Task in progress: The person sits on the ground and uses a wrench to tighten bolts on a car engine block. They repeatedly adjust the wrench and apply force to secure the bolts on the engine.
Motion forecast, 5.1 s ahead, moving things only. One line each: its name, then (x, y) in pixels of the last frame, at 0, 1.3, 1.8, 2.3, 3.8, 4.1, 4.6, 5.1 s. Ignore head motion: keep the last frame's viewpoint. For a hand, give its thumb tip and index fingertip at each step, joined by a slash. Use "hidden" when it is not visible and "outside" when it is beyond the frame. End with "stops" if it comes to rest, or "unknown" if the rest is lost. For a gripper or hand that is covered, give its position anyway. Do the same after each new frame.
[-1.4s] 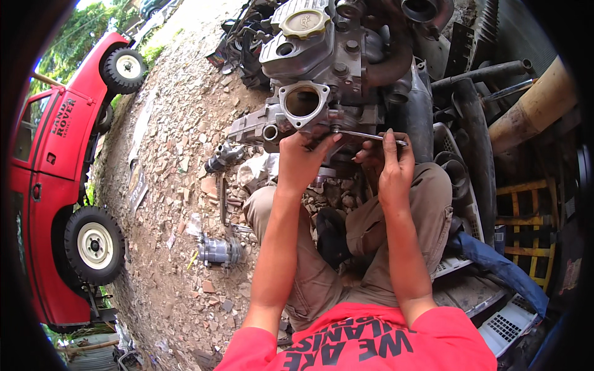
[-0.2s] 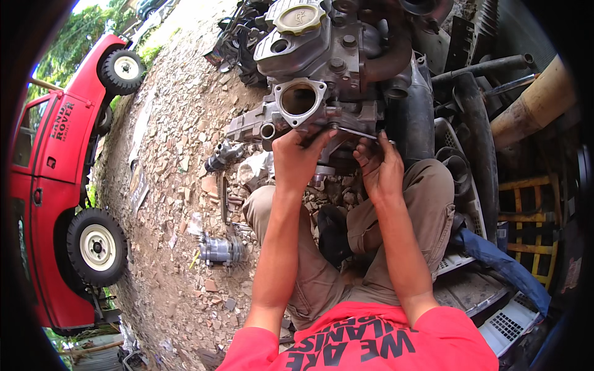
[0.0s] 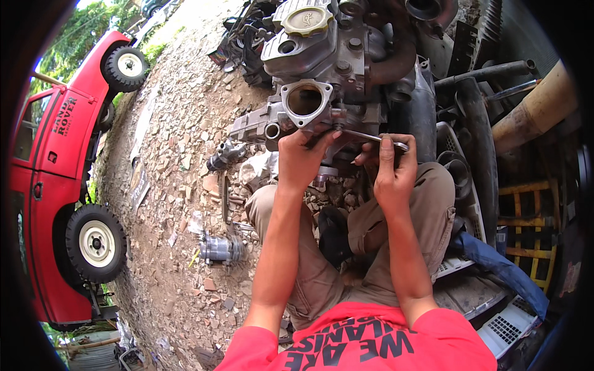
silver combination wrench: (372, 138) (358, 140) (370, 143) (358, 138) (373, 139) (359, 141) (362, 139) (373, 141)
right hand: (386, 138)/(384, 140) (376, 144)/(371, 143) (382, 142)/(383, 141) (378, 142)/(371, 141) (391, 137)/(388, 137) (380, 146)/(372, 143) (381, 142)/(374, 140) (390, 137)/(384, 140)

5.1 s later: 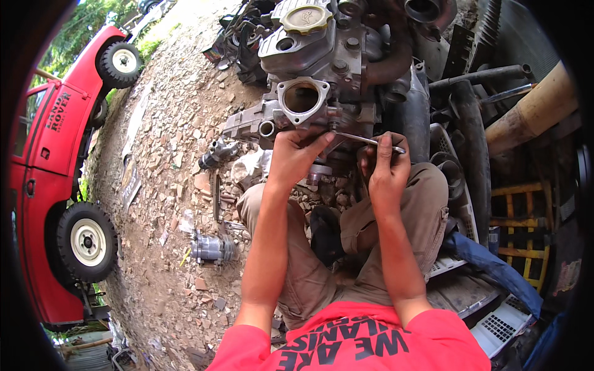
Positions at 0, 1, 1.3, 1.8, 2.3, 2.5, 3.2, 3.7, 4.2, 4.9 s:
silver combination wrench: (368, 141) (370, 120) (363, 115) (370, 130) (351, 134) (351, 133) (357, 109) (371, 131) (357, 133) (367, 132)
right hand: (387, 137)/(380, 140) (378, 110)/(374, 117) (363, 109)/(365, 110) (388, 126)/(377, 124) (368, 143)/(363, 135) (367, 142)/(362, 136) (362, 114)/(361, 114) (396, 130)/(385, 128) (380, 137)/(372, 133) (389, 123)/(375, 124)

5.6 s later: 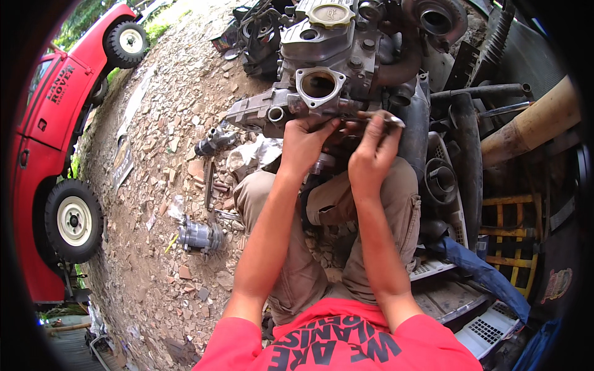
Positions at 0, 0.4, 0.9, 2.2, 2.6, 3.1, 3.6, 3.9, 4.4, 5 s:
silver combination wrench: (373, 117) (377, 130) (358, 130) (353, 132) (349, 133) (351, 136) (368, 120) (373, 124) (359, 130) (367, 124)
right hand: (372, 118)/(370, 114) (392, 128)/(382, 124) (374, 139)/(368, 134) (362, 141)/(361, 135) (359, 141)/(355, 132) (362, 140)/(358, 135) (378, 120)/(377, 121) (382, 116)/(375, 119) (383, 135)/(374, 134) (375, 119)/(374, 123)

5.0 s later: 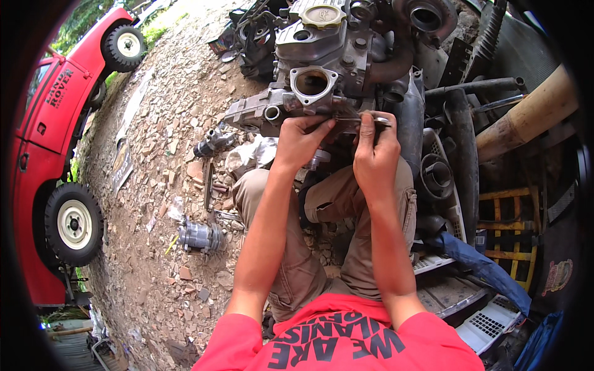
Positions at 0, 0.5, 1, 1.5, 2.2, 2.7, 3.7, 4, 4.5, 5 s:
silver combination wrench: (361, 121) (351, 131) (366, 128) (351, 132) (339, 135) (350, 132) (339, 136) (357, 133) (368, 123) (357, 124)
left hand: (333, 124)/(332, 123) (334, 121)/(330, 118) (333, 122)/(330, 119) (333, 123)/(328, 117) (332, 119)/(327, 117) (335, 122)/(329, 120) (333, 122)/(321, 117) (330, 123)/(319, 117) (332, 125)/(329, 121) (336, 122)/(329, 117)
right hand: (369, 115)/(368, 119) (366, 136)/(359, 133) (385, 129)/(372, 127) (367, 139)/(357, 135) (351, 143)/(346, 136) (359, 137)/(355, 132) (349, 142)/(344, 139) (375, 139)/(369, 140) (363, 130)/(363, 127) (374, 117)/(367, 120)

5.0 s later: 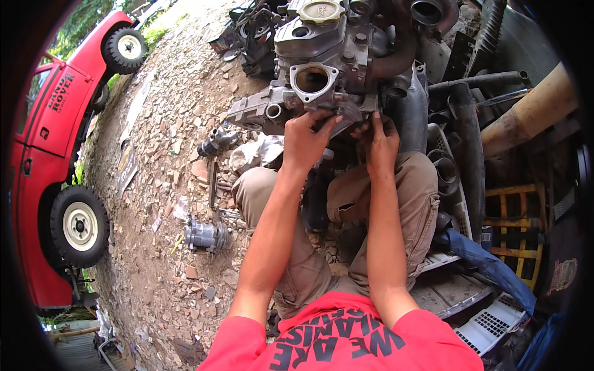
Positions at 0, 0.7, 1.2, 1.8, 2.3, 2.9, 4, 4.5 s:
silver combination wrench: (360, 121) (357, 120) (370, 110) (347, 118) (363, 123) (370, 123) (370, 123) (362, 129)
left hand: (338, 119)/(331, 114) (340, 123)/(334, 119) (341, 131)/(340, 124) (328, 122)/(326, 118) (338, 118)/(333, 114) (335, 123)/(331, 119) stops
right hand: (377, 112)/(369, 116) (364, 118)/(367, 121) (379, 102)/(379, 107) (342, 123)/(348, 114) (367, 131)/(371, 130) (373, 116)/(365, 122) (364, 118)/(363, 123) (374, 124)/(359, 126)

